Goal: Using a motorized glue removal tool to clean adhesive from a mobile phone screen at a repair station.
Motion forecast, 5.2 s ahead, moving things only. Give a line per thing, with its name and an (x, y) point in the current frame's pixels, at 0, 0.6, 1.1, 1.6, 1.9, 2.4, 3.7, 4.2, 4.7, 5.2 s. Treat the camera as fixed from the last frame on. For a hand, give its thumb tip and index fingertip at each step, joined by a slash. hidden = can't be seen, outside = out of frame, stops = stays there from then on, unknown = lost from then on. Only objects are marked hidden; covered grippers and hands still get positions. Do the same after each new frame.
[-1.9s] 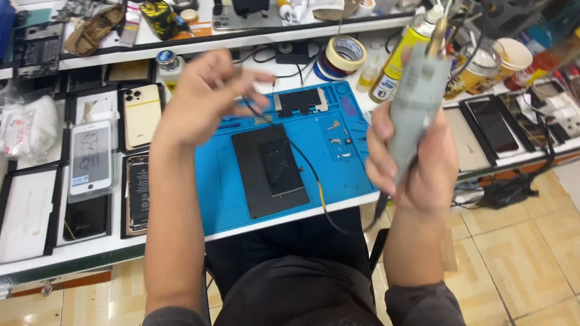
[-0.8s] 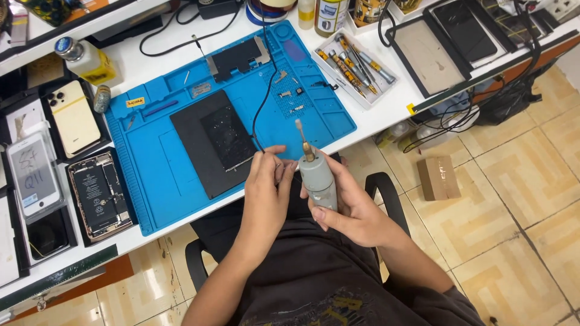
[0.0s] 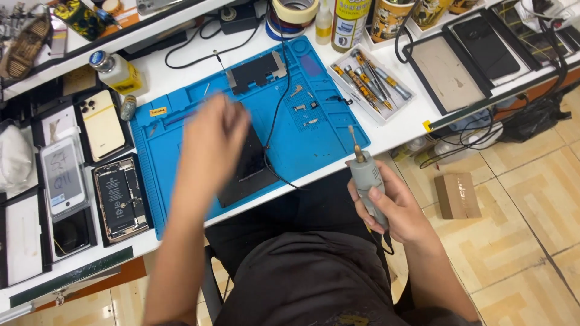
gray corded rotary tool: (370, 188) (358, 169) (354, 174) (349, 178) (349, 178) (349, 177) (361, 176) (349, 215) stops
metal cylinder-tipped bit: (353, 135) (336, 135) (329, 144) (323, 148) (324, 148) (324, 147) (347, 123) (326, 186) (331, 186) (330, 190)
white felt-tipped bit: hidden hidden hidden hidden hidden hidden hidden (290, 171) (300, 172) (301, 178)
left hand: (246, 118)/(235, 128) (243, 23)/(243, 3) (233, 23)/(237, 9) (232, 34)/(234, 22) (237, 66)/(239, 57) (237, 81)/(239, 74) (250, 51)/(251, 33) (329, 193)/(297, 186) (345, 199)/(305, 192) (352, 205)/(306, 201)
right hand: (372, 189)/(352, 166) (361, 177)/(341, 161) (357, 184)/(338, 169) (352, 188)/(332, 168) (353, 188)/(333, 168) (353, 187)/(333, 167) (354, 206)/(355, 138) (342, 230)/(339, 192) (354, 199)/(323, 197) (350, 207)/(327, 199)

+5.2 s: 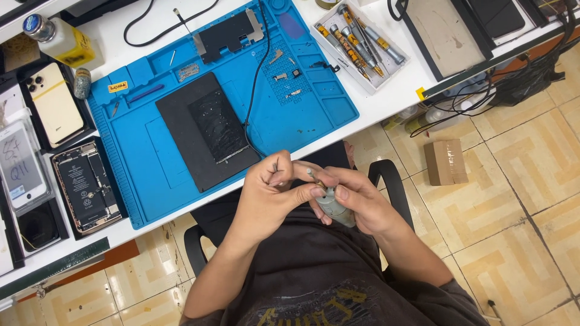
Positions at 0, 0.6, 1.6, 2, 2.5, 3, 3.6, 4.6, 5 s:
gray corded rotary tool: (334, 206) (323, 207) (302, 218) (296, 217) (299, 221) (298, 220) (298, 216) (310, 214) (309, 225)
metal cylinder-tipped bit: (312, 174) (307, 169) (115, 134) (126, 137) (138, 141) stops
white felt-tipped bit: (275, 166) hidden hidden hidden hidden hidden hidden (290, 185) (288, 193)
left hand: (334, 194)/(283, 192) (296, 182)/(254, 193) (115, 145)/(91, 148) (63, 160)/(114, 154) (259, 217)/(265, 209) (262, 217)/(268, 209) (254, 211)/(248, 226) (301, 226)/(293, 155) (301, 214)/(298, 154)
right hand: (334, 191)/(309, 184) (328, 190)/(301, 182) (295, 194)/(278, 207) (293, 194)/(272, 206) (298, 213)/(282, 216) (296, 216)/(283, 219) (293, 215)/(284, 212) (315, 194)/(289, 187) (316, 207)/(287, 205)

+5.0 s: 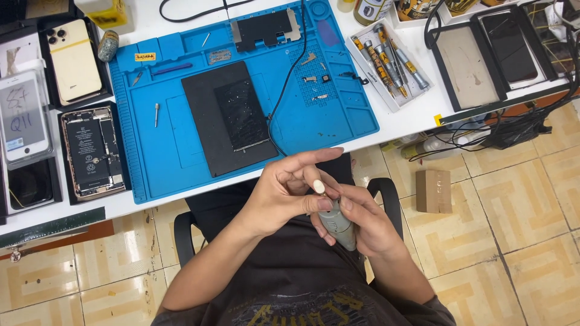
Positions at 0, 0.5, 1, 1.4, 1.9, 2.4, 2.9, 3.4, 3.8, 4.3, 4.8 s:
gray corded rotary tool: (336, 222) (343, 207) (322, 169) (325, 173) (323, 171) (422, 152) (321, 172) (314, 154) (314, 148) (294, 148) (323, 164)
white felt-tipped bit: (319, 187) (330, 153) (291, 120) (294, 126) (265, 128) (387, 86) (282, 127) (271, 121) (281, 110) (267, 96) (288, 119)
black phone screen: (242, 114) (242, 114) (242, 114) (242, 114) (242, 114) (242, 114) (243, 112) (239, 107) (239, 107) (243, 106) (254, 132)
black rectangular pad: (229, 119) (229, 119) (229, 119) (229, 119) (229, 119) (229, 119) (229, 119) (229, 119) (230, 114) (233, 114) (245, 138)
left hand: (335, 209)/(338, 151) (341, 209)/(334, 172) (327, 165)/(303, 144) (329, 172)/(307, 147) (311, 163)/(287, 155) (250, 124)/(203, 100) (261, 124)/(214, 71) (209, 74)/(199, 57) (207, 131)/(180, 117) (219, 140)/(196, 121) (222, 175)/(205, 141)
right hand: (342, 206)/(312, 200) (366, 173)/(312, 170) (322, 195)/(329, 155) (322, 196)/(338, 160) (324, 232)/(312, 223) (424, 175)/(433, 131) (303, 176)/(316, 144) (299, 158)/(308, 134) (297, 155)/(314, 129) (274, 141)/(291, 118) (308, 166)/(323, 138)

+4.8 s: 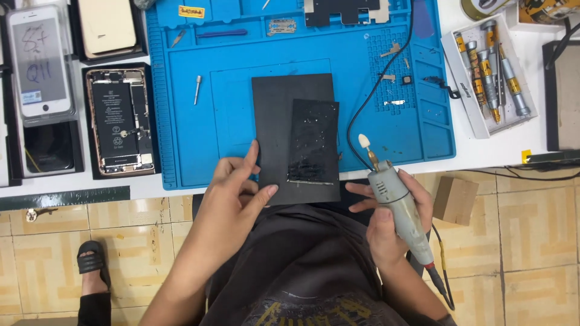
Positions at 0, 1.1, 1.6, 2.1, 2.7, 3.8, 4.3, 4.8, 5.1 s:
gray corded rotary tool: (400, 210) (387, 173) (389, 171) (375, 166) (369, 165) (370, 170) (370, 171) (374, 171) (366, 173)
white felt-tipped bit: (364, 141) (342, 141) (341, 147) (331, 135) (323, 135) (322, 140) (320, 143) (327, 137) (318, 141)
left hand: (270, 191)/(254, 143) (311, 153)/(322, 99) (311, 145)/(314, 109) (311, 155)/(313, 95) (306, 155)/(311, 95) stops
right hand: (382, 210)/(404, 174) (382, 180)/(383, 159) (385, 174)/(382, 159) (360, 169)/(369, 151) (354, 169)/(360, 150) (356, 173)/(361, 155) (355, 175)/(359, 155) (361, 175)/(367, 156) (351, 177)/(359, 154)

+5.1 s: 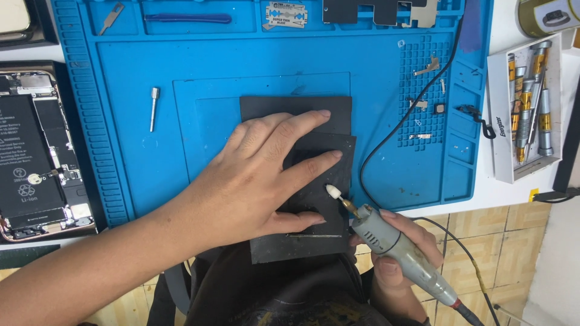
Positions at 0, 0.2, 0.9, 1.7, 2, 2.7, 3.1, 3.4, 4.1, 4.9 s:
gray corded rotary tool: (400, 252) (398, 252) (402, 252) (399, 256) (406, 250) (407, 254) (412, 261) (413, 260) (410, 263) (402, 263)
white felt-tipped bit: (333, 192) (332, 194) (331, 198) (325, 203) (338, 194) (332, 207) (330, 216) (335, 208) (333, 207) (327, 207)
left hand: (321, 221)/(336, 154) (320, 220)/(335, 155) (321, 220)/(337, 155) (320, 223)/(336, 155) (318, 221)/(334, 156) (313, 243)/(337, 162) (313, 246)/(340, 167) stops
right hand: (384, 262)/(384, 213) (384, 264)/(383, 213) (387, 264)/(384, 215) (385, 271)/(382, 221) (392, 262)/(389, 215) (394, 271)/(384, 221) (397, 276)/(381, 225) (401, 276)/(389, 223) (394, 278)/(387, 223) (384, 276)/(383, 223)

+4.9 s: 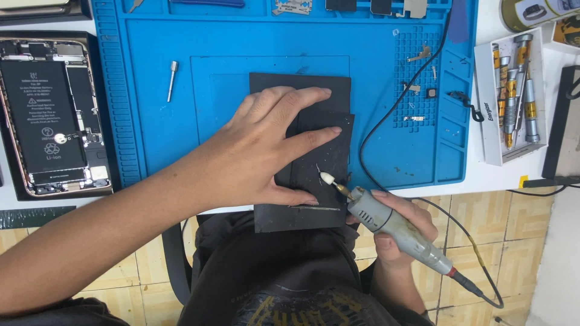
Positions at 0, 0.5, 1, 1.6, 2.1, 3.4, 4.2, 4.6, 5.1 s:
gray corded rotary tool: (397, 228) (399, 229) (398, 233) (402, 232) (394, 238) (382, 233) (380, 233) stops
white felt-tipped bit: (327, 178) (327, 184) (325, 188) (330, 189) (323, 190) (330, 165) (321, 173) (317, 176) (313, 180)
right hand: (380, 238)/(380, 195) (388, 242)/(381, 196) (380, 244)/(375, 199) (392, 247)/(380, 201) (378, 248)/(378, 204) (361, 235)/(377, 196) (360, 242)/(368, 196) (358, 243)/(365, 196) (359, 251)/(362, 198)

